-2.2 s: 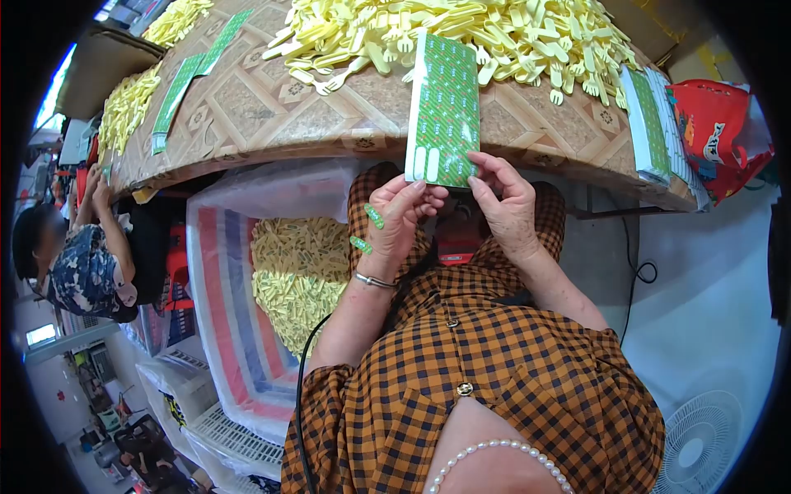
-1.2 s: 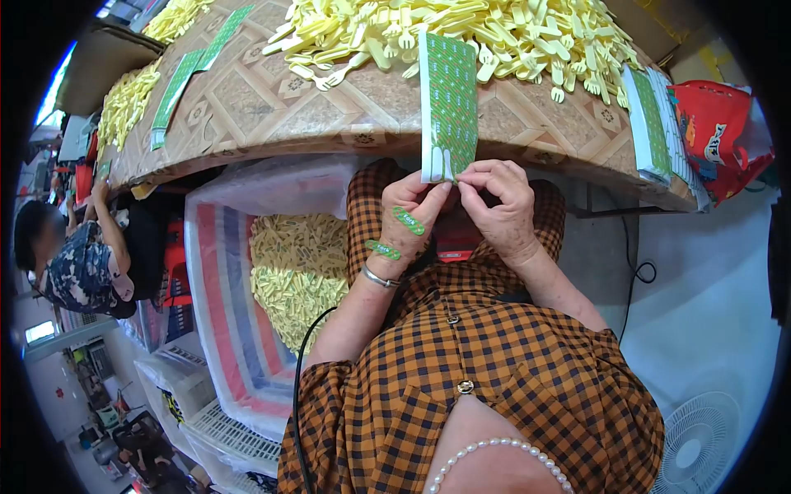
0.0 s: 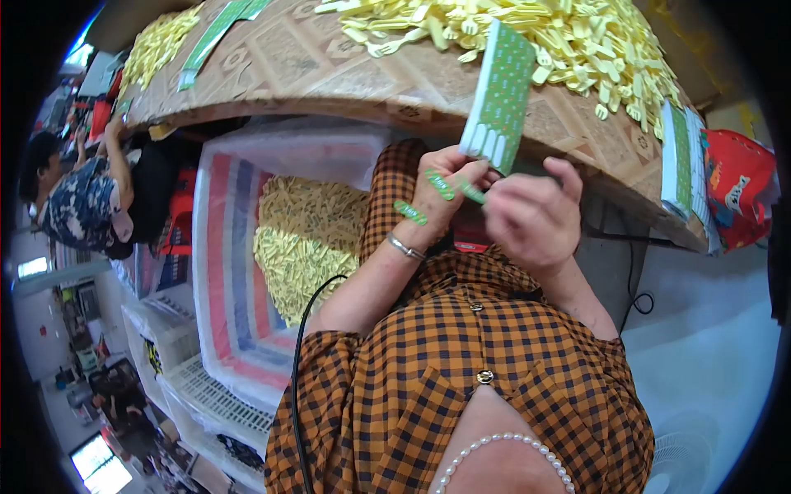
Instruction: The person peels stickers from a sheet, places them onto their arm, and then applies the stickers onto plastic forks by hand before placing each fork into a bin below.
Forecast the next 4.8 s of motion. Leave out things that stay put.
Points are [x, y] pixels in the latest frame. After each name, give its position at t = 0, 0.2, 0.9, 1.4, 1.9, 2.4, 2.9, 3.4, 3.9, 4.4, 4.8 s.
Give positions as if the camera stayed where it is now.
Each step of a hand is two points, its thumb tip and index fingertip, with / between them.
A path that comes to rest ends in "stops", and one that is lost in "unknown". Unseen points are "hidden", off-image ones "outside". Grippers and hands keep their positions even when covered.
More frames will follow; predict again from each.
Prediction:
green oval sticker: [470, 191] [398, 235] [384, 226] [397, 232] [406, 239] [405, 239] [402, 231] [393, 226] [390, 227] [402, 233] [406, 238]
green oval sticker: hidden hidden hidden hidden hidden hidden [471, 194] [369, 261] [376, 261] [383, 265] [386, 268]
green oval sticker: [440, 185] [437, 183] [409, 176] [428, 183] [442, 194] [439, 195] [434, 181] [421, 177] [416, 180] [436, 188] [441, 196]
left hand: [483, 160]/[490, 165] [482, 159]/[490, 166] [456, 151]/[464, 155] [478, 162]/[483, 167] [490, 169]/[493, 168] [488, 172]/[493, 169] [479, 159]/[485, 167] [465, 157]/[471, 160] [467, 158]/[472, 160] [485, 168]/[491, 170] [491, 173]/[493, 172]
right hand: [494, 202]/[497, 200] [439, 253]/[425, 244] [502, 168]/[512, 136] [507, 171]/[517, 149] [504, 178]/[509, 170] [504, 177]/[509, 172] [496, 200]/[500, 198] [402, 275]/[392, 264] [498, 167]/[506, 139] [506, 175]/[511, 163] [503, 178]/[505, 172]

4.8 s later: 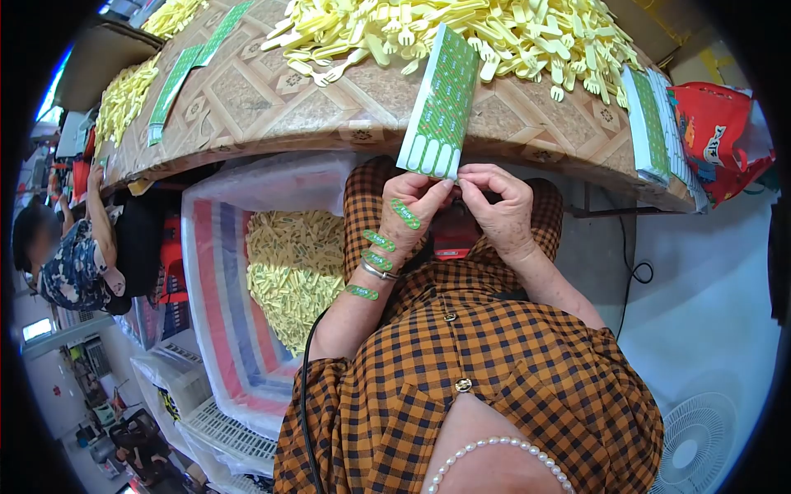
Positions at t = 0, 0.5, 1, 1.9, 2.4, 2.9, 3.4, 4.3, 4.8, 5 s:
green sticker sheet: [441, 104] [433, 112] [434, 103] [410, 215] [368, 219] [376, 204] stops
green oval sticker: [377, 261] [369, 261] [379, 270] hidden hidden hidden hidden [301, 239] stops
green oval sticker: [362, 293] [356, 293] [363, 302] [303, 321] [294, 307] [292, 291] [267, 298] [294, 279] [295, 283] [299, 285]
green oval sticker: hidden [478, 163] [381, 183] [333, 206] [322, 210] [315, 213] [259, 203] [343, 134] [352, 145] [351, 148]
green oval sticker: [404, 214] [392, 214] [412, 222] hidden hidden hidden [272, 222] [349, 181] [343, 191] [345, 194]
yellow plastic fork: hidden hidden hidden hidden hidden hidden hidden [416, 132] [417, 162] [415, 165]
left hand: [449, 181]/[452, 180] [437, 182]/[443, 184] [444, 193]/[437, 190] [359, 259]/[381, 216] [336, 248]/[354, 216] [336, 234]/[346, 230] [301, 197]/[302, 195] [411, 157]/[424, 133] [413, 167]/[435, 162] [413, 169]/[432, 161]
right hand: [461, 184]/[462, 178] [496, 166]/[491, 165] [414, 194]/[406, 184] [481, 195]/[491, 154] [509, 141]/[510, 116] [515, 2]/outside outside [437, 106]/[412, 90] [427, 127]/[392, 113] [420, 131]/[388, 116]

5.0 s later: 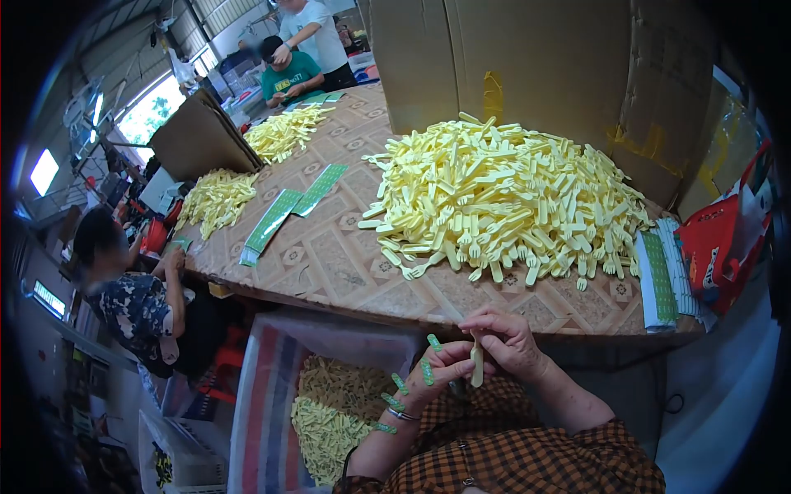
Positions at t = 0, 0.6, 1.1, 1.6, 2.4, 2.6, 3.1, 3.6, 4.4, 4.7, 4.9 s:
green oval sticker: [393, 401] [397, 403] [398, 407] [394, 404] [404, 398] [411, 406] [415, 416] [410, 407] [403, 404] stops
green oval sticker: [384, 427] [389, 428] [390, 432] [386, 430] [394, 425] [398, 432] [400, 439] [398, 431] stops
green oval sticker: [435, 342] [435, 344] [435, 347] [422, 342] [409, 330] [422, 333] [442, 343] [496, 318] [477, 349] stops
green oval sticker: [428, 373] [430, 372] [432, 375] [421, 369] [427, 352] [441, 362] [456, 378] [443, 370] [423, 370] stops
yellow plastic fork: [477, 359] [476, 358] [478, 360] [464, 340] [453, 317] [465, 321] [475, 333] [484, 344] [464, 342] stops
left hand: [475, 362]/[487, 355] [475, 361]/[485, 354] [477, 363]/[486, 355] [464, 347]/[473, 335] [455, 323]/[457, 311] [468, 336]/[466, 320] [474, 362]/[474, 350] [484, 353]/[491, 340] [461, 350]/[470, 332] stops
right hand: [482, 337]/[464, 328] [483, 338]/[466, 328] [485, 339]/[467, 330] [487, 336]/[477, 318] [477, 355]/[474, 344] [462, 360]/[460, 351] [461, 356]/[458, 348] [507, 319]/[509, 321] [485, 359]/[493, 362] stops

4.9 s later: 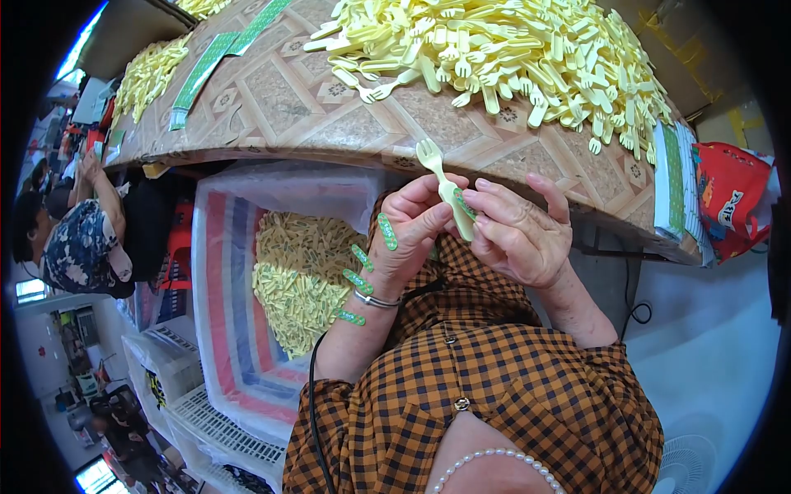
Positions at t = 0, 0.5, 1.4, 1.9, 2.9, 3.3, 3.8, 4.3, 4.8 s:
green oval sticker: [358, 282] [358, 283] [356, 283] [347, 284] [339, 283] [336, 282] [356, 287] stops
green oval sticker: [351, 317] [351, 319] [350, 319] [343, 322] [309, 325] [335, 323] [348, 328] stops
green oval sticker: [465, 205] [462, 206] [452, 215] [441, 223] hidden hidden hidden hidden hidden
green oval sticker: [387, 231] [388, 233] [384, 232] [372, 233] [365, 222] [362, 217] [387, 225] [379, 228] [386, 230]
yellow plastic fork: hidden hidden hidden hidden [571, 133] [588, 149] [475, 167] [443, 179] [449, 183]
left hand: [449, 204]/[458, 176] [451, 206]/[459, 178] [441, 204]/[450, 180] [426, 207]/[440, 181] [324, 173]/[358, 156] [422, 181]/[440, 166] [455, 186]/[455, 145] [436, 180]/[447, 164] [448, 193]/[453, 165]
right hand: [476, 222]/[493, 230] [475, 223]/[489, 231] [469, 241]/[472, 239] [448, 243]/[439, 193] [582, 136]/[578, 128] [603, 157]/[596, 149] [531, 183]/[521, 174] [468, 208]/[465, 184] [490, 189]/[455, 194]

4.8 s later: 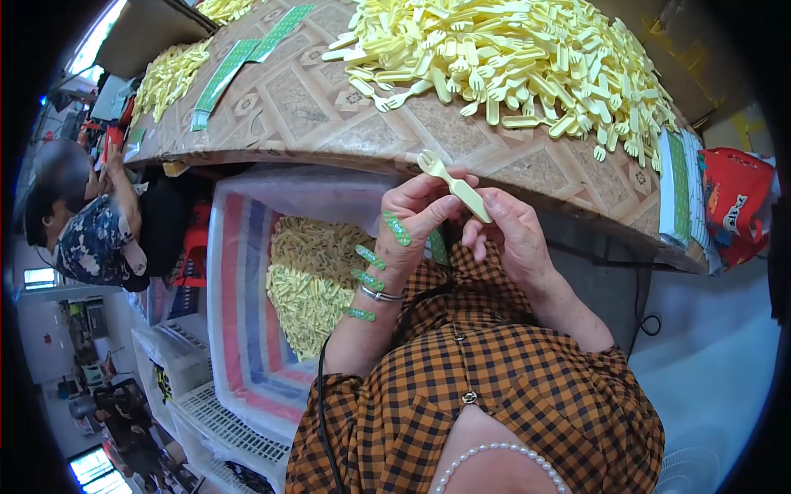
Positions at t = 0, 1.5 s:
green oval sticker: [397, 228] [489, 218]
yellow plastic fork: [456, 186] [466, 204]
left hand: [455, 195]/[460, 170] [459, 208]/[477, 189]
right hand: [494, 192]/[462, 197] [504, 229]/[511, 232]

